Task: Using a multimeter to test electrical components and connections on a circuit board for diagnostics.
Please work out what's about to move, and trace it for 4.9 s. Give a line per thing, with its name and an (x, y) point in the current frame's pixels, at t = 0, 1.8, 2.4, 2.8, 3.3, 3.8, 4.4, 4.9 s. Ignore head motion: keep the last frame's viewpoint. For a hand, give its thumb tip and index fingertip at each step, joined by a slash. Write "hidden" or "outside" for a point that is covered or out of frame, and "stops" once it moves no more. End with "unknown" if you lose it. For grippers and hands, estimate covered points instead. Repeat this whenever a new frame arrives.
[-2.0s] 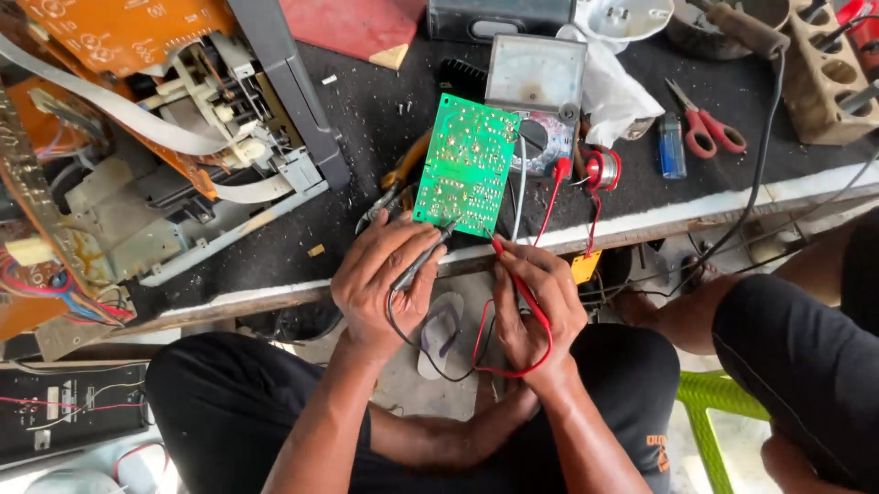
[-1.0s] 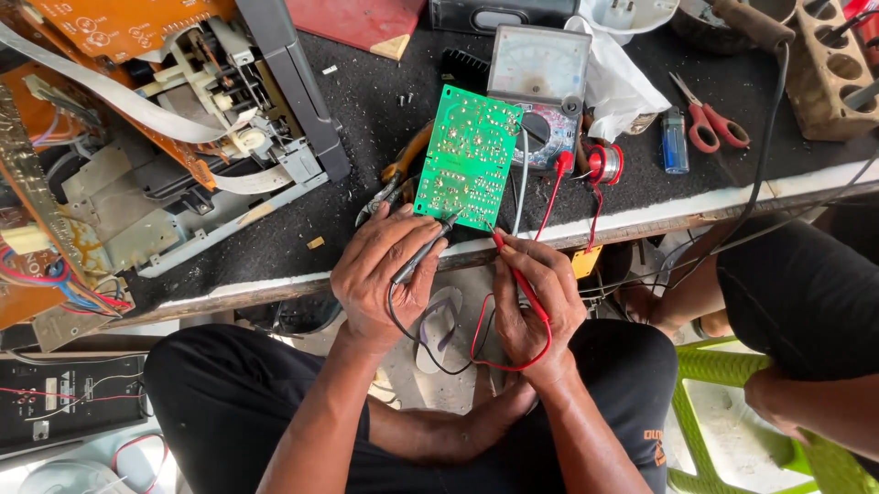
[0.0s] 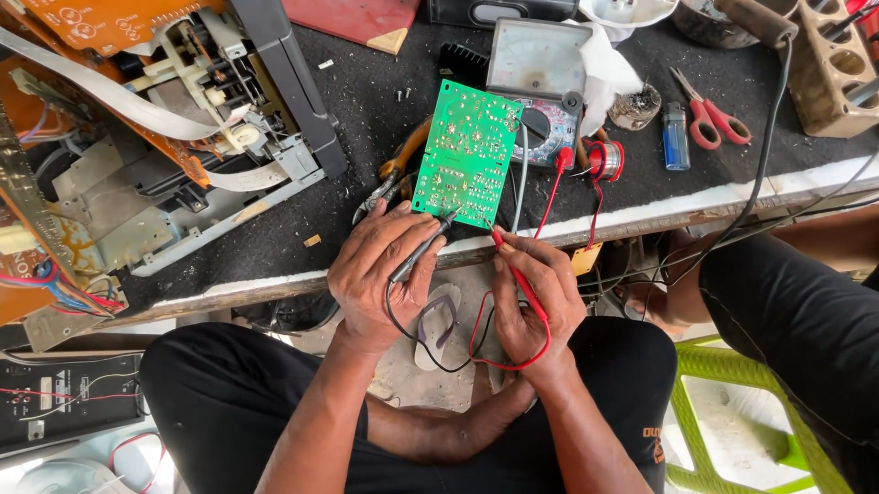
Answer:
red multimeter probe: (518, 276) hidden (539, 268) (539, 269) (539, 268) (529, 271) stops
right hand: (498, 264)/(504, 249) (544, 414)/(507, 446) (516, 258)/(523, 247) (515, 260)/(522, 249) (513, 260)/(521, 252) (505, 259)/(513, 252) stops

